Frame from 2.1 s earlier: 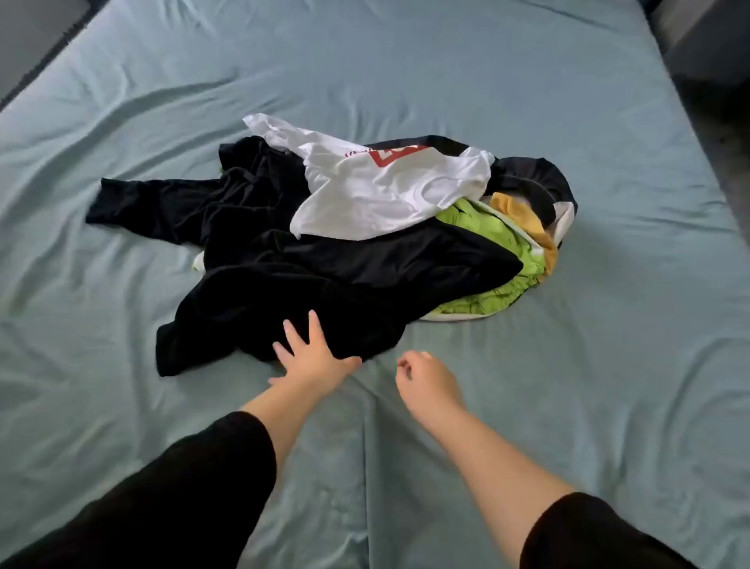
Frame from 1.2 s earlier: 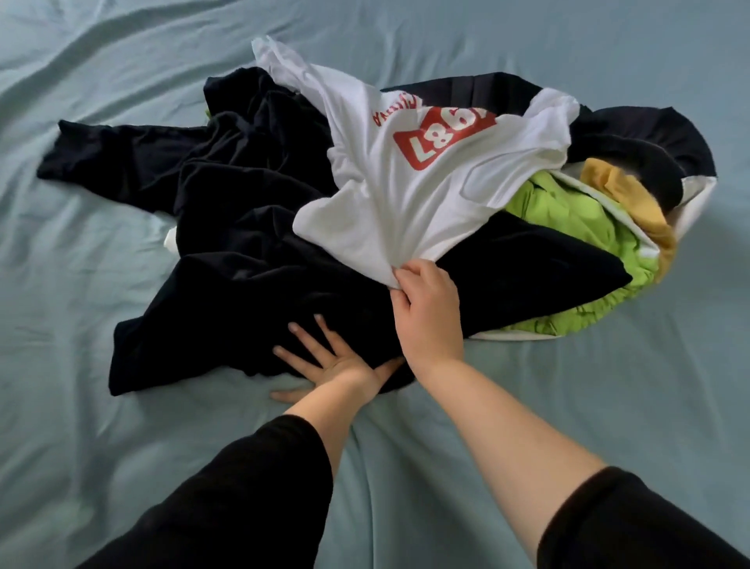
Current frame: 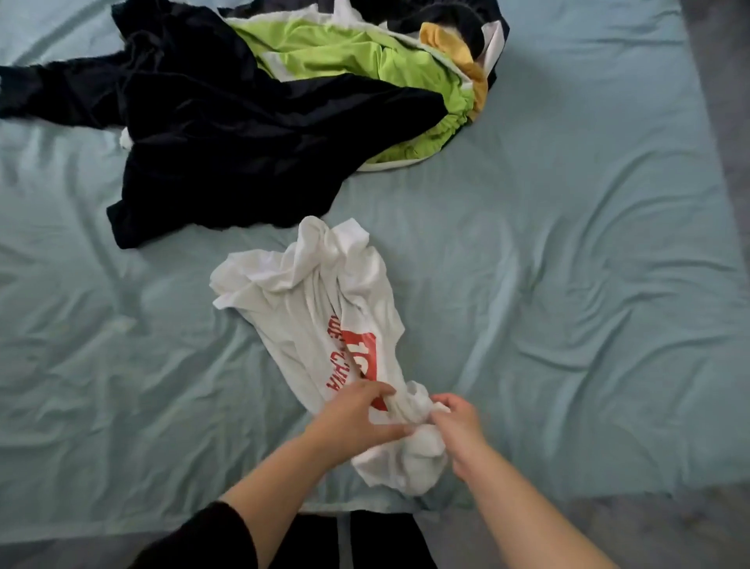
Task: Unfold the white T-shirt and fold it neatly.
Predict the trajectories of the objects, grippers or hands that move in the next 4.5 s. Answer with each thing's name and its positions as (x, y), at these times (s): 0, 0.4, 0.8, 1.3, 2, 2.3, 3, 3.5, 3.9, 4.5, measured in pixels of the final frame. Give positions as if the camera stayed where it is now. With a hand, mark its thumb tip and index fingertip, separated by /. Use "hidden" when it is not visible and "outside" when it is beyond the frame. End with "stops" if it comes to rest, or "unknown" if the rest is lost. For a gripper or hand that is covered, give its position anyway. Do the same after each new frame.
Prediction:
white T-shirt with red print: (337, 340) (369, 361) (383, 401) (375, 387) (346, 323) (341, 312) (338, 336) (343, 359) (351, 369) (361, 372)
left hand: (413, 428)/(397, 388) (329, 369)/(326, 351) (389, 359)/(369, 344) (350, 327)/(336, 325) (271, 220)/(266, 226) (282, 247)/(262, 222) (297, 436)/(299, 431) (246, 464)/(239, 473) (261, 493)/(270, 473) (267, 491)/(264, 492)
right hand: (427, 418)/(422, 402) (487, 391)/(471, 368) (473, 370)/(477, 369) (447, 309)/(448, 303) (432, 205)/(444, 218) (403, 231)/(411, 226) (371, 420)/(369, 422) (416, 473)/(425, 461) (455, 468)/(457, 468) (476, 471)/(486, 487)

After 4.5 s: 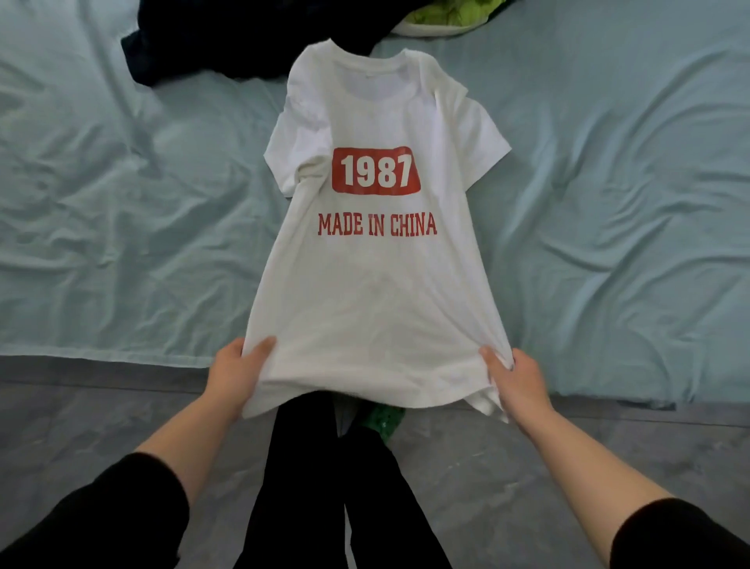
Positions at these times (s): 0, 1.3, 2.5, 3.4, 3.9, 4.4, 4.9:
white T-shirt with red print: (377, 229) (371, 208) (338, 187) (369, 231) stops
left hand: (271, 338)/(268, 344) (267, 179)/(256, 172) (210, 117)/(199, 117) (436, 188)/(385, 136) (470, 179)/(403, 145) (472, 183)/(401, 146) (474, 185)/(405, 144)
right hand: (483, 349)/(490, 365) (302, 232)/(313, 213) (204, 177)/(208, 146) (480, 183)/(478, 185) (535, 129)/(530, 134) (535, 119)/(544, 98) (524, 162)/(536, 153)

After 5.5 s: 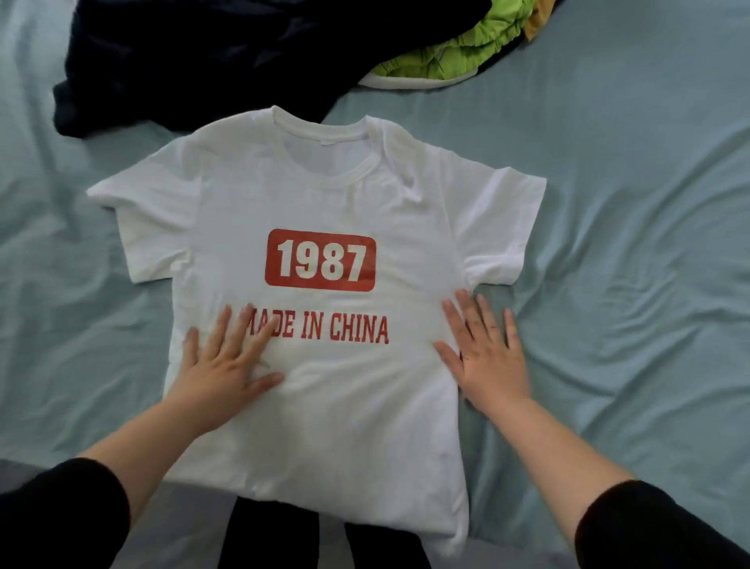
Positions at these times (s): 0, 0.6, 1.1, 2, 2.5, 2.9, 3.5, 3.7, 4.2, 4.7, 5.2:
white T-shirt with red print: (319, 317) (318, 315) (315, 323) (301, 319) (310, 298) (314, 288) (316, 246) (323, 231) (315, 231) (313, 229) (275, 228)
left hand: (279, 368)/(267, 313) (260, 496)/(247, 414) (175, 465)/(158, 455) (125, 419)/(131, 401) (203, 332)/(196, 298) (249, 330)/(225, 327) (254, 179)/(251, 188) (255, 117)/(249, 126) (270, 204)/(262, 159) (200, 260)/(176, 223) (193, 286)/(177, 299)
right hand: (440, 342)/(452, 299) (338, 486)/(369, 430) (431, 517)/(456, 504) (473, 451)/(473, 448) (433, 372)/(438, 340) (387, 341)/(406, 348) (392, 184)/(406, 198) (400, 127)/(413, 143) (346, 204)/(352, 160) (263, 178)/(260, 158) (200, 142)/(207, 143)

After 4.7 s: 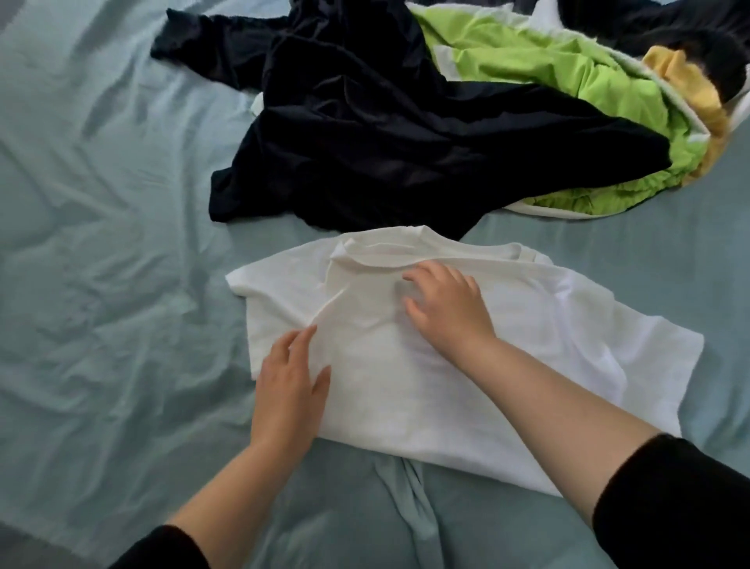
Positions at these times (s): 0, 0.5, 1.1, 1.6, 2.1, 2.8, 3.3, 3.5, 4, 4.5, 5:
white T-shirt with red print: (451, 358) (412, 354) (412, 360) (439, 352) (453, 350) (499, 381) (497, 353) (490, 344) (531, 392) (503, 376) (503, 378)
left hand: (326, 368)/(309, 325) (316, 397)/(298, 409) (282, 430)/(286, 429) (301, 404)/(292, 353) (404, 472)/(412, 400) (593, 297)/(590, 281) (623, 378)/(630, 317) (610, 402)/(608, 332) (685, 345)/(681, 333) (564, 315)/(581, 334) (601, 314)/(597, 321)
right hand: (406, 296)/(402, 272) (346, 249)/(351, 249) (355, 252)/(353, 221) (366, 411)/(377, 357) (515, 505)/(531, 449) (591, 491)/(602, 517) (661, 429)/(665, 436) (644, 411)/(653, 411) (616, 403)/(637, 424) (622, 421)/(640, 433) (643, 491)/(623, 457)

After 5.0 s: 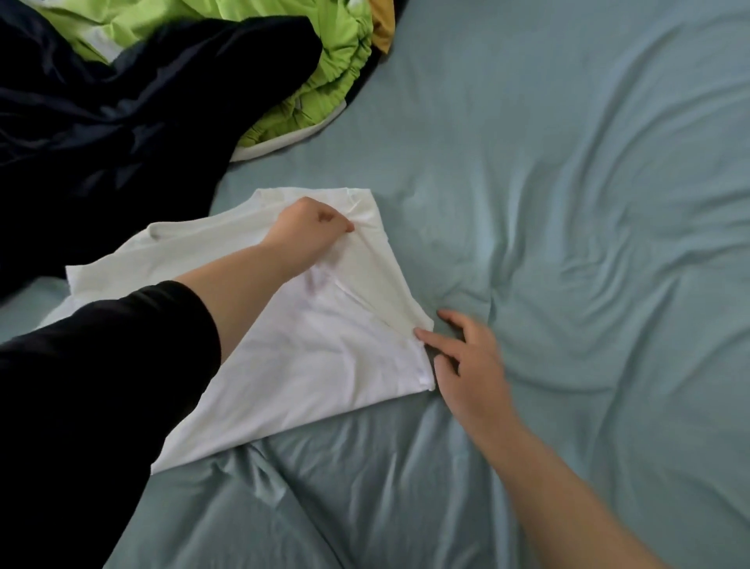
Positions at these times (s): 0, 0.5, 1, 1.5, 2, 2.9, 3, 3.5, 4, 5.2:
white T-shirt with red print: (264, 328) (229, 308) (218, 331) (151, 336) (127, 334) (161, 338) (176, 334) (183, 339) (231, 320) (334, 297)
left hand: (343, 218)/(353, 225) (356, 285)/(340, 234) (174, 357)/(179, 334) (63, 398)/(47, 439) (60, 433)/(51, 447) (80, 405)/(78, 398) (100, 393)/(89, 387) (113, 422)/(104, 436) (190, 423)/(178, 411) (347, 320)/(309, 266)
right hand: (446, 353)/(420, 333) (371, 371)/(394, 310) (217, 378)/(218, 371) (44, 347)/(49, 353) (14, 402)/(53, 347) (90, 296)/(97, 320) (97, 327)/(103, 366) (94, 375)/(128, 336) (199, 291)/(197, 292) (385, 203)/(390, 194)

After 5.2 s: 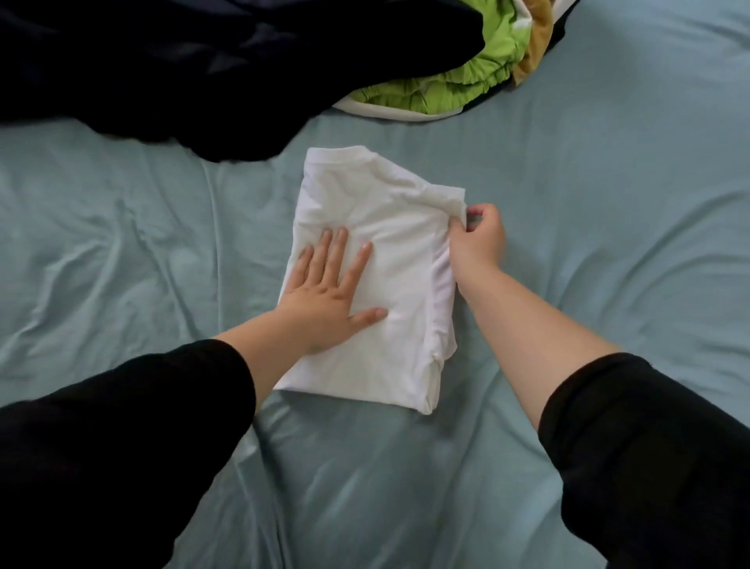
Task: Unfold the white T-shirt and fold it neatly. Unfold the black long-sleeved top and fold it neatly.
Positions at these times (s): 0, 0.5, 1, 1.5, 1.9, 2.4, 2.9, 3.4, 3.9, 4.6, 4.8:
white T-shirt with red print: (369, 282) (367, 278) (370, 283) (435, 317) (529, 227) (512, 227) (523, 223) stops
black long-sleeved top: (199, 59) (199, 59) (199, 59) (199, 59) (199, 59) (199, 59) (199, 59) (195, 45) (109, 182) (104, 299) (115, 311)
left hand: (380, 309)/(365, 243) (362, 228)/(363, 180) (322, 265)/(276, 225) (402, 238)/(417, 230) (510, 158)/(501, 114) (426, 282)/(402, 210) (212, 220)/(106, 179) (214, 223)/(111, 190) (36, 277)/(19, 257) (48, 389)/outside (15, 368)/(14, 331)
right hand: (459, 218)/(464, 212) (382, 253)/(401, 212) (437, 292)/(471, 276) (512, 302)/(512, 333) (626, 236)/(650, 218) (516, 295)/(533, 264) (269, 221)/(260, 157) (241, 153)/(225, 143) (114, 390)/(139, 358) (189, 377)/(203, 362) (258, 354)/(263, 345)

